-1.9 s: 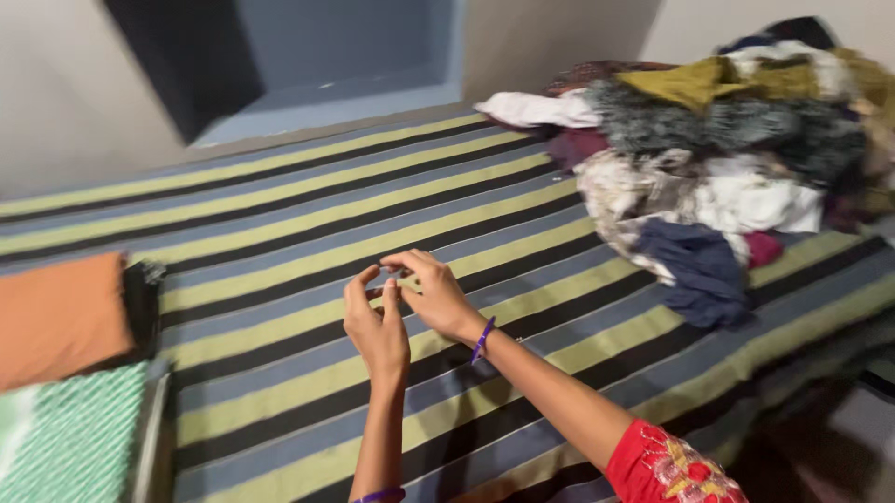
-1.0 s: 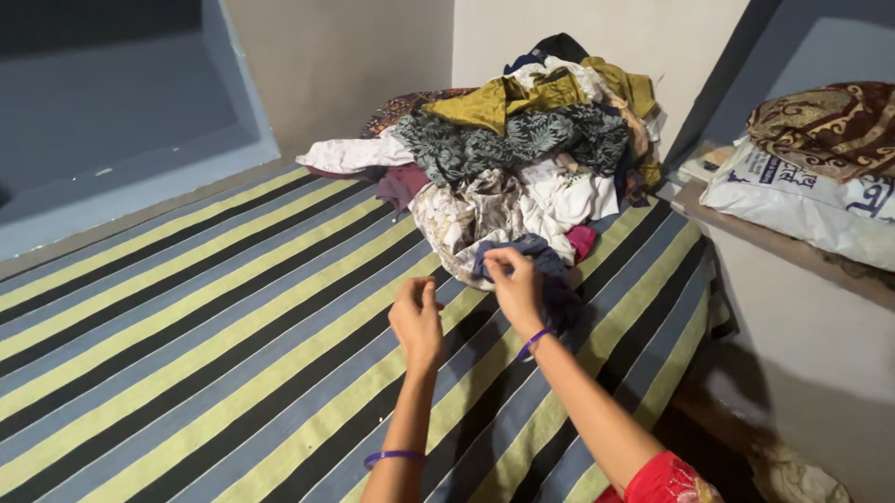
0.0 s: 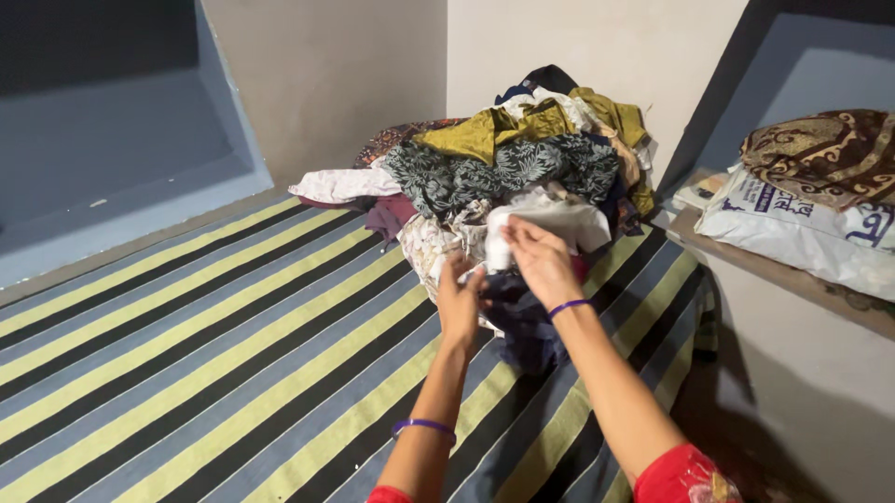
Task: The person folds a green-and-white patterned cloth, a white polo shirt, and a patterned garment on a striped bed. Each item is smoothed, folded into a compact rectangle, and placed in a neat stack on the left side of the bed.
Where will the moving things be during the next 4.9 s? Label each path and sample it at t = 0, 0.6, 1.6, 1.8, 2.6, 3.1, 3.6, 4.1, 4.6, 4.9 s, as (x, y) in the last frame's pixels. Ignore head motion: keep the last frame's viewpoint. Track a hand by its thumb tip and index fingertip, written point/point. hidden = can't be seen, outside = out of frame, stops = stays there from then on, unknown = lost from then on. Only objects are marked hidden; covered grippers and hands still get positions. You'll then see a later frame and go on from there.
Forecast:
white polo shirt: (548, 226) (492, 241) (45, 375) (157, 470) (229, 418) (210, 432) (202, 436) (218, 486) outside outside
navy blue garment: (523, 319) (508, 304) (348, 246) (291, 377) (421, 214) (428, 230) stops
left hand: (476, 268)/(466, 255) (420, 248)/(421, 249) outside outside outside outside outside outside outside outside
right hand: (521, 237)/(509, 226) (483, 295)/(496, 279) (194, 236)/(193, 220) (215, 310)/(215, 285) (446, 209)/(461, 196) (369, 385)/(387, 389) (349, 372)/(353, 374) (351, 355)/(349, 361) (362, 448)/(342, 412) (371, 446)/(371, 430)

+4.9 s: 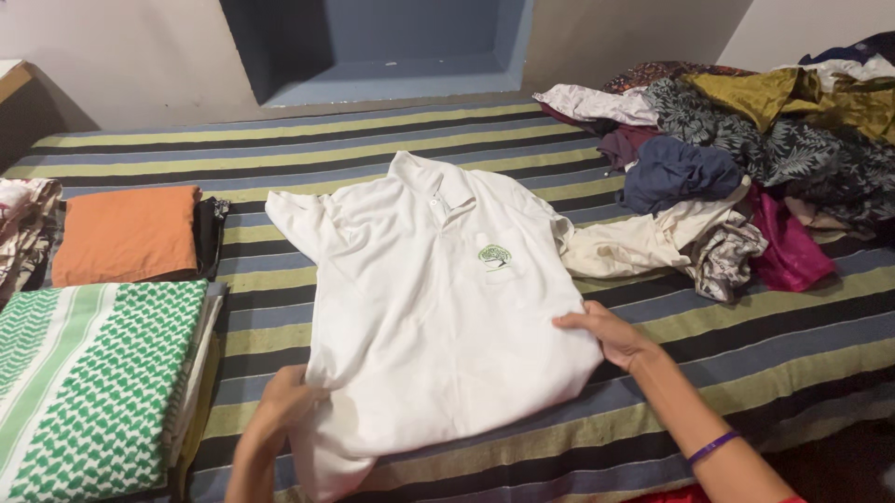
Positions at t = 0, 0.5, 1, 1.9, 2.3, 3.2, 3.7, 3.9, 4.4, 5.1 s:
white polo shirt: (436, 307) (432, 305) (449, 334) (432, 300) (438, 291) (439, 287) (452, 293) (451, 297) (456, 292) (473, 280)
left hand: (334, 384)/(329, 379) (333, 329)/(317, 322) (322, 350)/(292, 341) (280, 260)/(269, 254) (346, 222)/(347, 211) (357, 211)/(349, 206) (331, 172)/(344, 171) (334, 175)/(346, 171) (362, 159)/(356, 143) (356, 145)/(356, 126)
right hand: (556, 318)/(552, 309) (546, 289)/(556, 275) (585, 282)/(585, 279) (475, 249)/(474, 226) (484, 199)/(483, 200) (469, 182)/(473, 179) (501, 137)/(510, 137) (519, 133)/(525, 136) (538, 143)/(543, 139) (541, 128)/(546, 115)

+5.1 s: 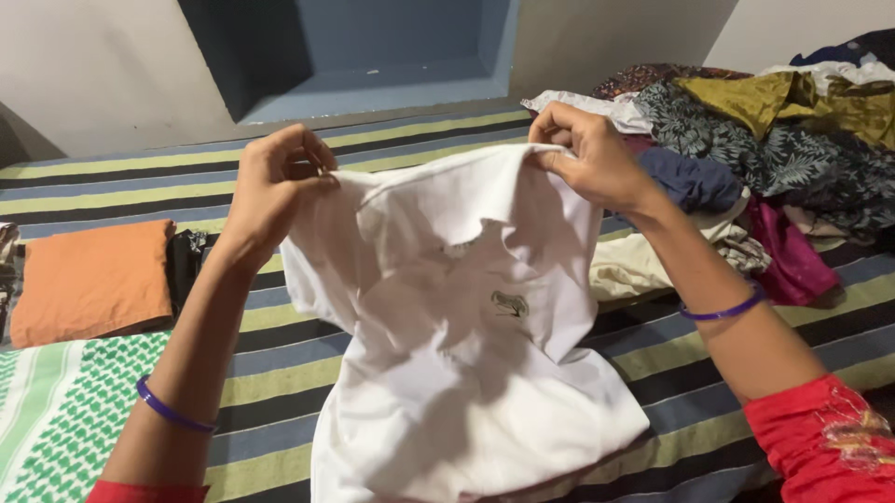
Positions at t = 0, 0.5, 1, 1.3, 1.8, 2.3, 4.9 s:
white polo shirt: (461, 321) (453, 320) (450, 330) (449, 319) (448, 331) (447, 337) (406, 221)
left hand: (334, 186)/(333, 167) (342, 210)/(343, 201) (368, 194)/(367, 211) (370, 173)/(358, 186) (394, 151)/(379, 186) (417, 162)/(405, 198) unknown
right hand: (527, 163)/(531, 150) (560, 164)/(555, 168) (482, 174)/(481, 188) (478, 147)/(489, 150) (439, 156)/(455, 165) (432, 176)/(438, 187) (475, 144)/(452, 122)

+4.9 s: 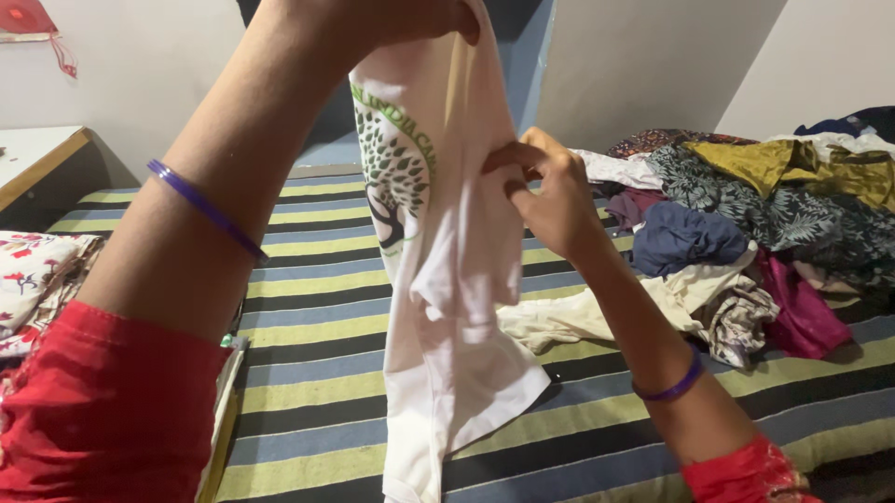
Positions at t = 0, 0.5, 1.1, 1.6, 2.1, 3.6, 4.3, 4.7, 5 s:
white polo shirt: (447, 251) (445, 256) (447, 251) (439, 240) (442, 231) (463, 312) (432, 291) (438, 296) (438, 279)
right hand: (511, 190)/(492, 171) (512, 201)/(488, 197) (531, 225)/(537, 226) (498, 235)/(501, 204) (510, 247)/(516, 236) (597, 218)/(590, 212) (449, 349)/(449, 321) (464, 267)/(505, 211) (468, 302)/(471, 277)

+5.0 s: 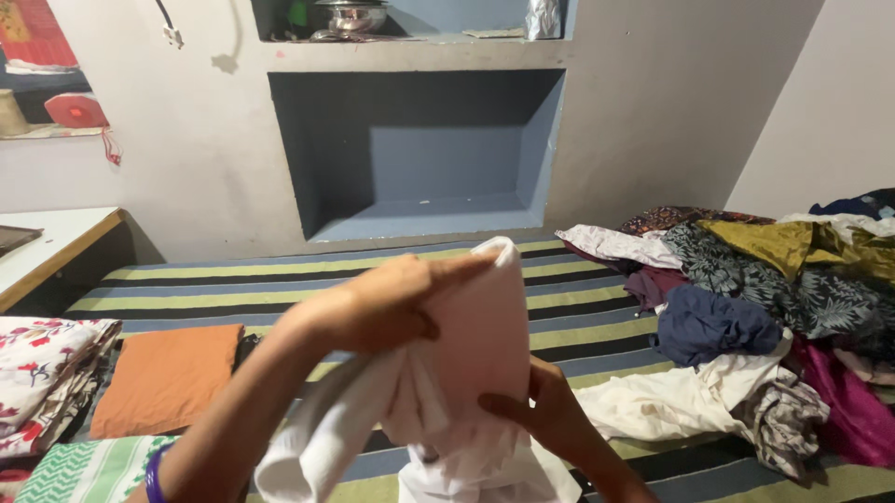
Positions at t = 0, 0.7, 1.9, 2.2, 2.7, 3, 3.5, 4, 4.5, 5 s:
white polo shirt: (454, 377) (424, 289) (461, 473) (457, 474) (454, 473) (450, 477) (456, 473) (444, 466) (447, 473) (451, 473)
cream garment: (671, 401) (671, 401) (670, 397) (675, 392) (775, 393) stops
left hand: (426, 334)/(496, 247) (340, 236)/(373, 145) (374, 432)/(389, 379) (395, 440)/(411, 403) (403, 439)/(412, 409) (400, 441)/(408, 414) (455, 442)/(452, 420) outside (550, 441)/(540, 409) (542, 443)/(540, 438)
right hand: (485, 398)/(487, 368) (550, 334)/(544, 313) (585, 417)/(569, 371) (692, 388)/(682, 376) (591, 398)/(592, 395) (565, 457)/(564, 435) (580, 426)/(579, 427) (589, 444)/(582, 416) (556, 447)/(556, 422) (559, 444)/(555, 423)

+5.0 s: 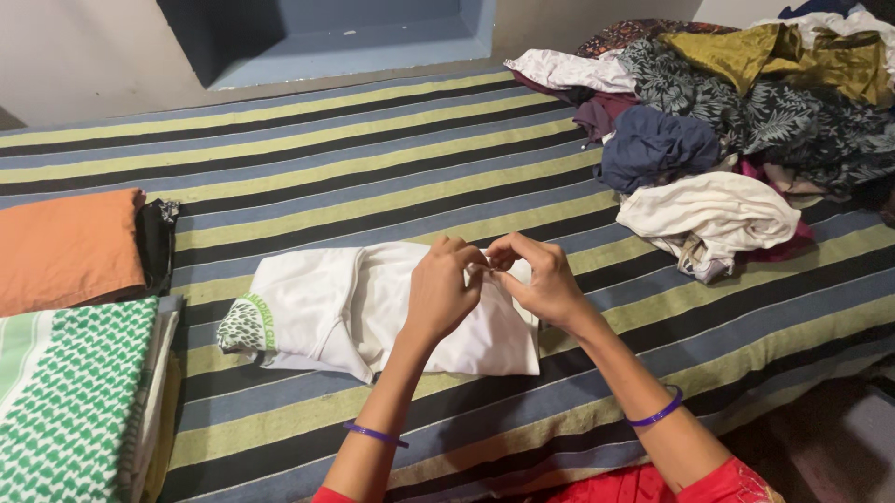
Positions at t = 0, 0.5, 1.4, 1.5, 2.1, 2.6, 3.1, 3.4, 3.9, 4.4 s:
left hand: (480, 273)/(479, 269) (480, 258)/(489, 248) (448, 251)/(440, 242) (450, 251)/(441, 247) (514, 318)/(507, 317) (514, 321)/(507, 321) (515, 321)/(508, 320) (515, 323)/(507, 322) (515, 323)/(507, 322) (491, 302)/(491, 297)
right hand: (496, 272)/(493, 253) (491, 267)/(495, 243) (532, 386)/(529, 374) (534, 361)/(529, 350) (532, 289)/(537, 282) (532, 300)/(538, 290) (518, 296)/(514, 276) (537, 260)/(539, 252) (538, 254)/(535, 248) (525, 255)/(533, 251)

